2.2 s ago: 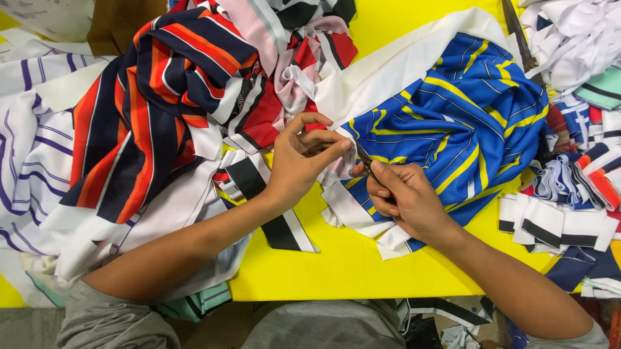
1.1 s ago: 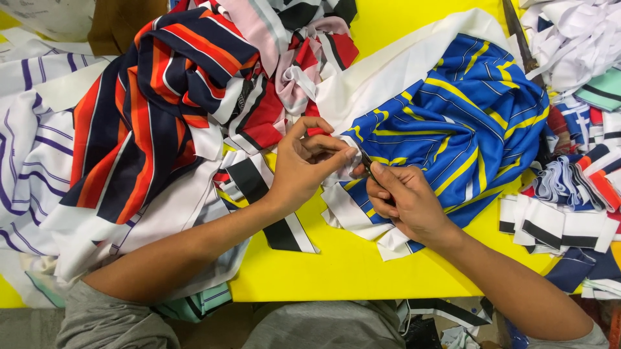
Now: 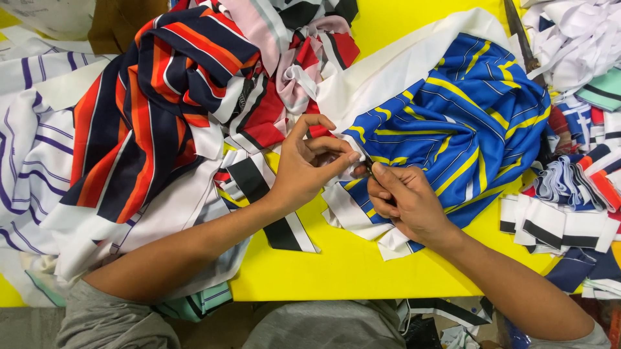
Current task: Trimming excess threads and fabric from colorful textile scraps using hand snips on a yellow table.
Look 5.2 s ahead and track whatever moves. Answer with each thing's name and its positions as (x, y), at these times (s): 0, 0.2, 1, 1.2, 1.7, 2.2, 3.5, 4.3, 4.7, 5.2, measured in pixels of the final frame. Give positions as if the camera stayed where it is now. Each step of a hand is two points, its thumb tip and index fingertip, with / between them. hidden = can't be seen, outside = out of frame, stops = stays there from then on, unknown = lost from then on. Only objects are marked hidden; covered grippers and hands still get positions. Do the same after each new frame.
left hand: (358, 159)/(336, 125) (357, 159)/(335, 126) (354, 157)/(333, 126) (348, 147)/(332, 126) (352, 153)/(327, 124) (355, 154)/(326, 129) (354, 156)/(324, 128) (351, 153)/(324, 126) (346, 143)/(334, 127) (352, 148)/(329, 128)
right hand: (375, 163)/(382, 198) (376, 162)/(382, 199) (374, 164)/(380, 200) (372, 164)/(362, 188) (374, 156)/(381, 198) (378, 161)/(386, 201) (372, 162)/(384, 200) (372, 161)/(375, 198) (372, 165)/(360, 187) (373, 161)/(364, 190)

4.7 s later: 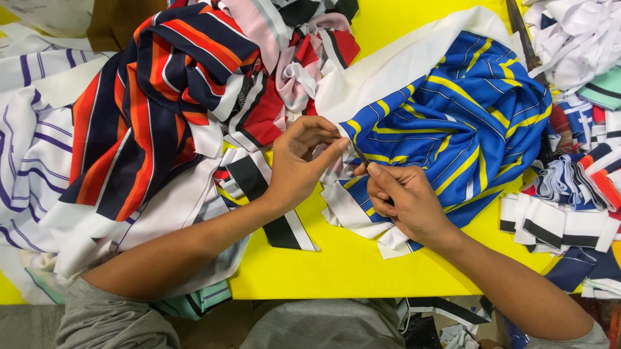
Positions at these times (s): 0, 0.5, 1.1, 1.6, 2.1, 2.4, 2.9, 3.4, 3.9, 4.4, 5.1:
blue and yellow striped garment with white trim: (443, 130) (443, 129) (442, 130) (442, 129) (443, 129) (444, 127) (454, 114) (456, 123) (454, 134) (455, 129) (447, 129)
red-handled thread snips: (367, 163) (368, 163) (367, 163) (368, 164) (383, 159) (391, 139) (426, 125) (405, 144) (402, 134) (400, 144) (398, 162)
left hand: (345, 142)/(333, 125) (351, 147)/(328, 127) (353, 149)/(326, 131) (354, 151)/(323, 131) (343, 147)/(320, 121) (326, 139)/(321, 118) (353, 180)/(372, 155) (346, 134)/(335, 106) (325, 159)/(323, 146) (350, 155)/(345, 144) (338, 156)/(350, 153)
right hand: (371, 163)/(360, 186) (372, 160)/(363, 189) (371, 161)/(369, 192) (371, 163)/(365, 189) (387, 149)/(366, 165) (395, 141)/(374, 147) (427, 129)/(413, 130) (365, 161)/(389, 149) (373, 162)/(397, 158) (369, 158)/(390, 158) (365, 170)/(383, 179)

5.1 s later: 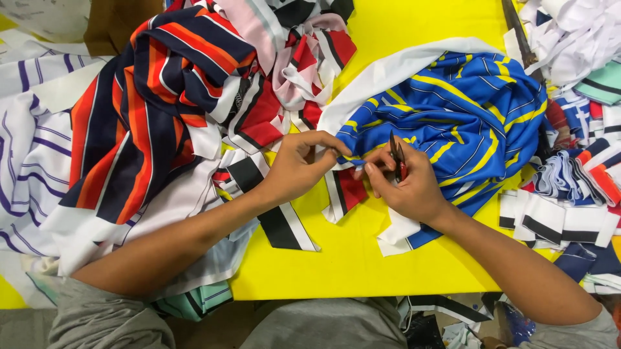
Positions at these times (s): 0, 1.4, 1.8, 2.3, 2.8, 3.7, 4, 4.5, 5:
red-handled thread snips: (398, 158) (410, 160) (394, 167) (374, 175) (373, 180) stops
left hand: (337, 153)/(350, 150) (347, 151)/(350, 129) (342, 145)/(350, 131) (341, 156)/(354, 138) (347, 168)/(360, 144) (344, 175)/(359, 151) stops
right hand: (364, 167)/(383, 175) (365, 172)/(398, 172) (387, 161)/(369, 169) (384, 176)/(362, 172) (375, 184)/(356, 169) (375, 187)/(358, 175) stops

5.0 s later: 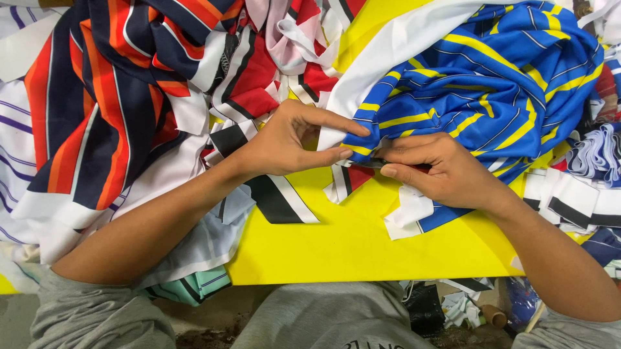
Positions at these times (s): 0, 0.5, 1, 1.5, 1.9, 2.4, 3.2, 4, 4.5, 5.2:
red-handled thread snips: (381, 163) (381, 160) (381, 160) (382, 159) (387, 159) (389, 158) (407, 172) (410, 168) (402, 167) (404, 166)
left hand: (350, 155)/(369, 127) (354, 150)/(372, 123) (356, 150)/(372, 122) (356, 149)/(372, 122) (341, 124)/(360, 113) (355, 154)/(371, 104) (342, 175)/(365, 170) (349, 158)/(367, 132) (351, 166)/(373, 148) (349, 161)/(370, 139)
right hand: (385, 169)/(363, 155) (385, 165)/(366, 156) (383, 165)/(363, 154) (385, 164)/(364, 155) (390, 163)/(369, 148) (405, 160)/(374, 151) (422, 164)/(391, 198) (419, 181)/(401, 161) (411, 181)/(394, 166) (411, 179)/(397, 156)

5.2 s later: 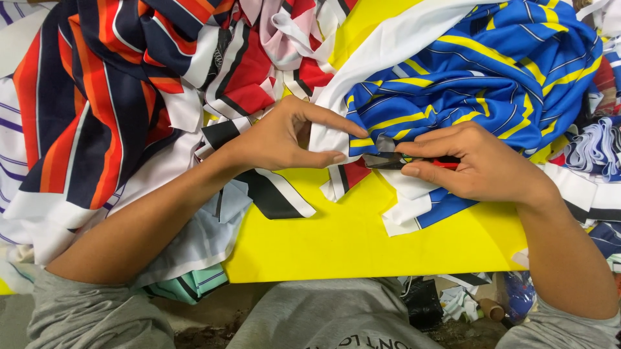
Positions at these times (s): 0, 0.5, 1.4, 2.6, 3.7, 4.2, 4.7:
red-handled thread snips: (402, 161) (403, 157) (391, 165) stops
left hand: (346, 157)/(367, 134) (345, 156)/(365, 134) (344, 166)/(369, 147) stops
right hand: (409, 175)/(395, 152) (412, 170)/(398, 144) (393, 177)/(379, 154) (390, 180)/(378, 157) (389, 181)/(376, 161) (385, 181)/(372, 159) (384, 181)/(372, 160)

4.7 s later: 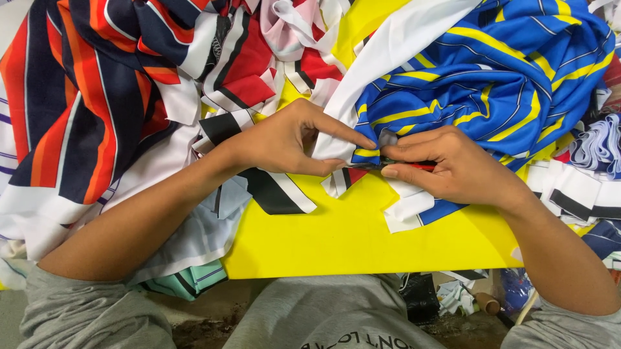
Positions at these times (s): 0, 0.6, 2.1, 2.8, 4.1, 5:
red-handled thread snips: (390, 163) (391, 164) (390, 163) (390, 163) (390, 166) (399, 153)
left hand: (348, 164)/(375, 145) (347, 167)/(376, 146) (347, 168)/(378, 144) (347, 171)/(377, 143) (344, 177)/(378, 144) (346, 123)/(372, 112)
right hand: (387, 178)/(375, 156) (385, 178)/(372, 158) (383, 175)/(372, 164) (382, 175)/(375, 170) (379, 175)/(385, 181) (400, 166)/(384, 144)

